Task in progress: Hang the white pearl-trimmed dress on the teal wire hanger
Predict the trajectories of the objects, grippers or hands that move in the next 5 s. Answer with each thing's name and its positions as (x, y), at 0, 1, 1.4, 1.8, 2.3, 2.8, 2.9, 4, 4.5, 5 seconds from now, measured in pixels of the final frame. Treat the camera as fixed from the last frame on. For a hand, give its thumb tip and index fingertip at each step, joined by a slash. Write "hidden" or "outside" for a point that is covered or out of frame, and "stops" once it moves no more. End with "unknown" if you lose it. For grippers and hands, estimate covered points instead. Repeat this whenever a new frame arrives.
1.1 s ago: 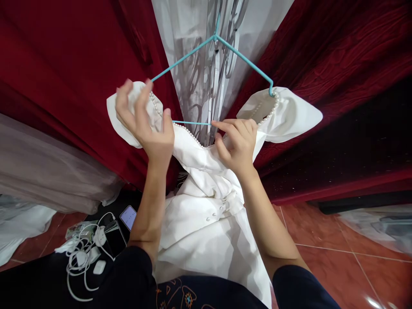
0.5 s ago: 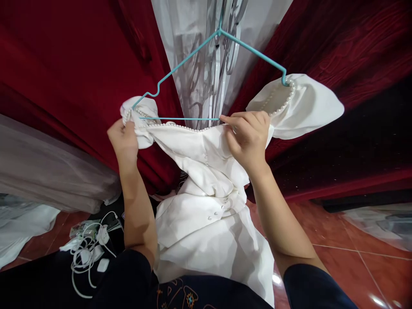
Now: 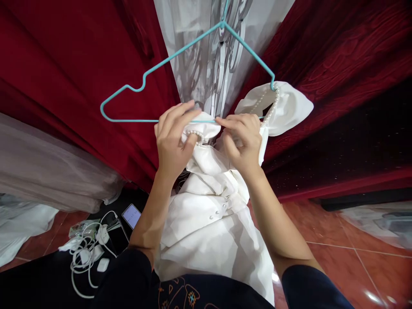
teal wire hanger: (214, 77) (219, 80) (218, 78) (226, 77) (228, 77) (228, 79) (230, 78) (226, 80) (224, 78) (222, 78)
left hand: (192, 129)/(202, 121) (188, 127)/(210, 122) (189, 124)/(209, 121) (194, 126)/(214, 123) (155, 143)/(147, 139) (143, 62)/(134, 61) (161, 69)/(163, 58) (208, 127)/(225, 126) (203, 126)/(222, 126) (203, 127)/(221, 128)
right hand: (226, 132)/(214, 123) (309, 76)/(302, 89) unknown

